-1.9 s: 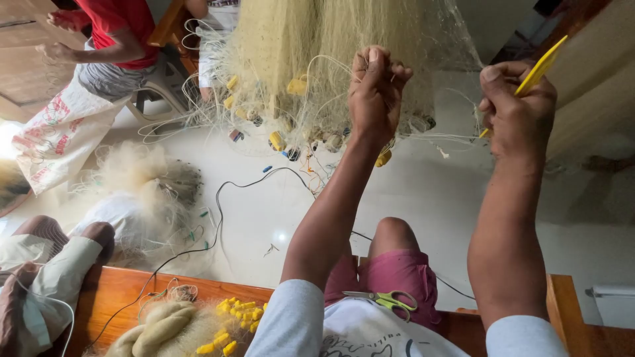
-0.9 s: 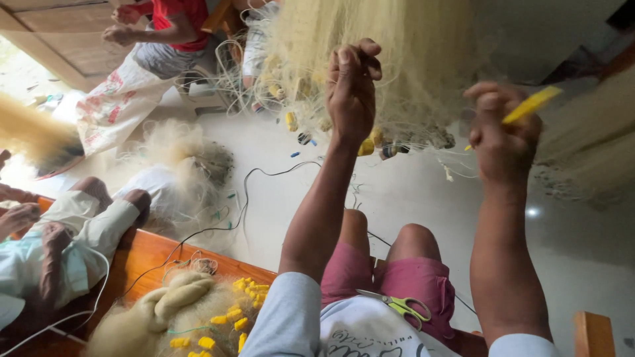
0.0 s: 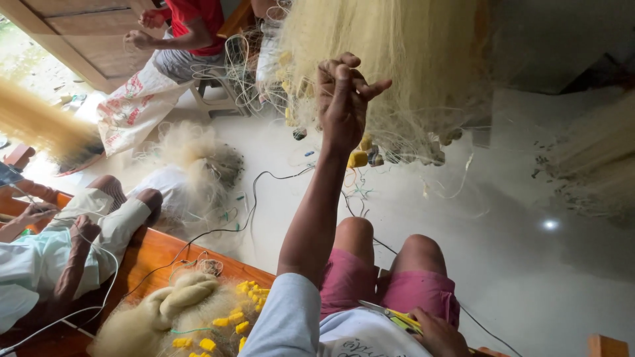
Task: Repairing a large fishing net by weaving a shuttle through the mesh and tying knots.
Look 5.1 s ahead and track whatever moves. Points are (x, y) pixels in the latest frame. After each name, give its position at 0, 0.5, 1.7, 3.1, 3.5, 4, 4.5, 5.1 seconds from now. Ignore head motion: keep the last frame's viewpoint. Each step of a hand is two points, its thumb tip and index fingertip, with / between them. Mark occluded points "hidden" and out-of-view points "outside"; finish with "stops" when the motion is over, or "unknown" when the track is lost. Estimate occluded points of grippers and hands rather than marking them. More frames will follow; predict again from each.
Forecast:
yellow netting shuttle: (407, 320) (490, 266) (483, 89) (561, 111) (524, 122) (518, 119) (522, 121) (523, 117)
green-handled scissors: (397, 317) (480, 263) (451, 75) (518, 93) (468, 119) (458, 117) stops
large pale fishing net with floats: (382, 71) (380, 73) (362, 72) (369, 76) (365, 79) (365, 78) (376, 81) (375, 77)
left hand: (341, 72)/(346, 67) (343, 76)/(337, 75) (391, 80)/(378, 83) (424, 65)/(425, 76) (420, 72)/(423, 77) (418, 70)/(423, 71) (415, 75)/(405, 98) (419, 72)/(423, 74)
right hand: (412, 337)/(412, 318) (476, 274)/(489, 249) (481, 91)/(473, 50) (519, 115)/(538, 72) (480, 153)/(462, 129) (475, 146)/(469, 152) (478, 149)/(459, 143) (480, 146)/(466, 145)

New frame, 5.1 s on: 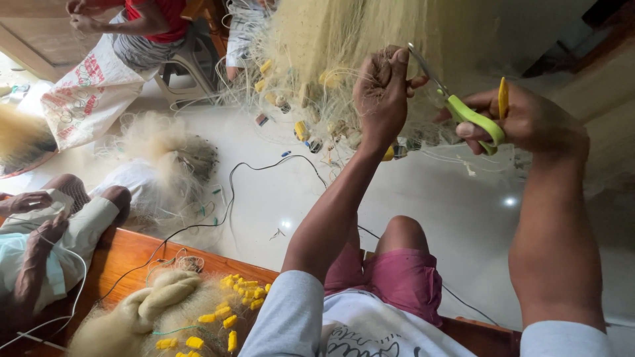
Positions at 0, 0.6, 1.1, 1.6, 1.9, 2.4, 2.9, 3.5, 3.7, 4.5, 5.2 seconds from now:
yellow netting shuttle: (502, 102) (512, 135) (408, 299) (401, 309) (401, 308) (405, 273) (435, 96) (459, 124) (478, 115) (508, 41) (500, 52)
green-handled scissors: (454, 102) (479, 120) (404, 303) (400, 313) (400, 313) (405, 299) stops
large pale fishing net with floats: (359, 64) (350, 63) (368, 64) (379, 65) (376, 65) (375, 62) (372, 63) (369, 67) (368, 64) (367, 60) (378, 60)
left hand: (404, 59)/(407, 61) (387, 53)/(378, 65) (359, 62)/(367, 69) (353, 57)/(360, 54) (346, 58)/(357, 50) (352, 66)/(364, 68) (347, 66)/(361, 61) (341, 69)/(361, 55) (357, 77)/(369, 80) (457, 93)/(428, 81) (401, 80)/(374, 78)
right hand: (463, 132)/(449, 132) (474, 159)/(471, 112) (420, 311)/(405, 296) (409, 320)/(396, 303) (415, 325)/(397, 305) (411, 283)/(402, 264) (413, 106)/(435, 64) (429, 117)/(429, 111) (446, 109)/(446, 102) (579, 5)/outside (527, 23)/(530, 2)

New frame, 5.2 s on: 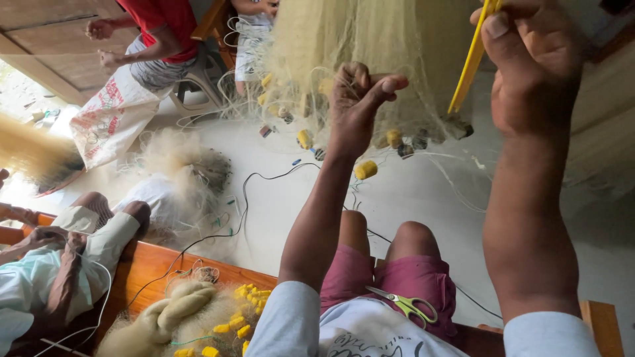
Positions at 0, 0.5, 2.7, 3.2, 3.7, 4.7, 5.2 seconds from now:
yellow netting shuttle: (474, 55) (521, 55) hidden hidden (577, 35) (463, 19) (480, 15)
left hand: (384, 87)/(361, 86) (390, 94)/(362, 90) (398, 90)/(380, 78) (393, 90)/(374, 78) (405, 87)/(380, 75) (400, 55)/(411, 55) (388, 46)/(382, 60)
right hand: (497, 26)/(497, 6) (580, 2)/outside unknown

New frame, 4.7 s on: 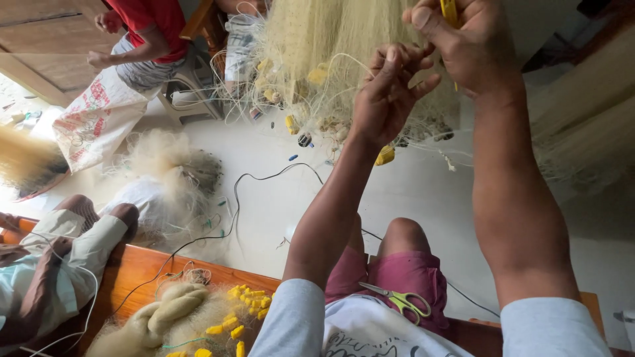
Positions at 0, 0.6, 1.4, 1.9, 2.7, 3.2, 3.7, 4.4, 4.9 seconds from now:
yellow netting shuttle: (449, 20) (467, 16) (448, 22) (422, 32) (419, 37) (416, 36) (399, 47) (359, 156) (396, 79)
large pale fishing net with floats: (357, 64) (348, 63) (335, 67) (341, 70) (344, 73) (337, 73) (335, 73) (342, 73) (351, 73)
left hand: (390, 55)/(400, 55) (377, 46)/(372, 60) (368, 68)/(360, 77) (377, 65)/(363, 75) (375, 66)/(357, 76) (369, 62)/(351, 79) (354, 64)/(334, 78) (372, 69)/(348, 80) (370, 60)/(349, 73)
right hand: (421, 14)/(419, 10) (432, 14)/(437, 23) (423, 32)/(425, 37) (398, 45)/(400, 51) (392, 50)/(393, 54) (386, 50)/(389, 50) (394, 37)/(411, 49) (363, 134)/(357, 128) (401, 84)/(397, 84)

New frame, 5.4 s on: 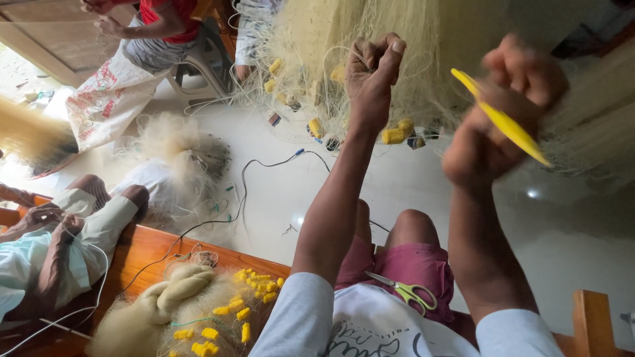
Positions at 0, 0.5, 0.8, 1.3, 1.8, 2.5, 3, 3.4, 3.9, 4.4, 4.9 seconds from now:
yellow netting shuttle: (501, 118) (430, 144) (418, 139) (419, 175) (431, 55) (409, 31) (386, 26) (592, 20) (432, 168) (507, 133) (447, 44)
large pale fishing net with floats: (372, 61) (377, 63) (373, 64) (367, 64) (358, 63) (356, 63) (356, 61) (357, 63) (363, 61) stops
left hand: (395, 49)/(368, 62) (390, 53)/(365, 66) (392, 56)/(365, 68) (366, 62)/(353, 71) (349, 42)/(347, 62) (368, 40)/(367, 53) (385, 42)/(384, 56) (362, 41)/(366, 60) (393, 36)/(368, 57) (384, 56)/(356, 63) (366, 43)/(368, 63)
right hand: (489, 98)/(488, 90) (415, 147)/(405, 157) (403, 147)/(404, 162) (408, 181)/(415, 174) (442, 56)/(444, 52) (421, 19)/(422, 25) (386, 38)/(385, 22) (565, 32)/(563, 10) (428, 170)/(417, 156) (474, 141)/(470, 131) (469, 32)/(469, 24)

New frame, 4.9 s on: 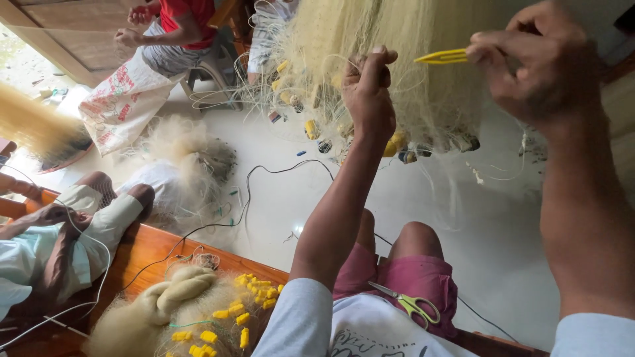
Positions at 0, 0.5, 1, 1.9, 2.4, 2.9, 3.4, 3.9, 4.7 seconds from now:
yellow netting shuttle: (458, 56) (432, 43) (516, 16) (503, 147) (509, 70) (447, 60) (564, 46) (526, 44) (478, 41)
left hand: (379, 52)/(380, 71) (391, 51)/(385, 64) (395, 45)/(394, 63) (387, 54)/(388, 59) (376, 77)/(386, 61) (376, 70)/(384, 66) (393, 70)/(402, 65) (416, 93)/(401, 76) (399, 52)/(407, 62)
right hand: (480, 44)/(481, 37) (444, 29)/(445, 24) (546, 14)/(527, 8) (469, 142)/(464, 133) (510, 75)/(514, 47) (461, 44)/(464, 46) (518, 54)/(505, 43) unknown

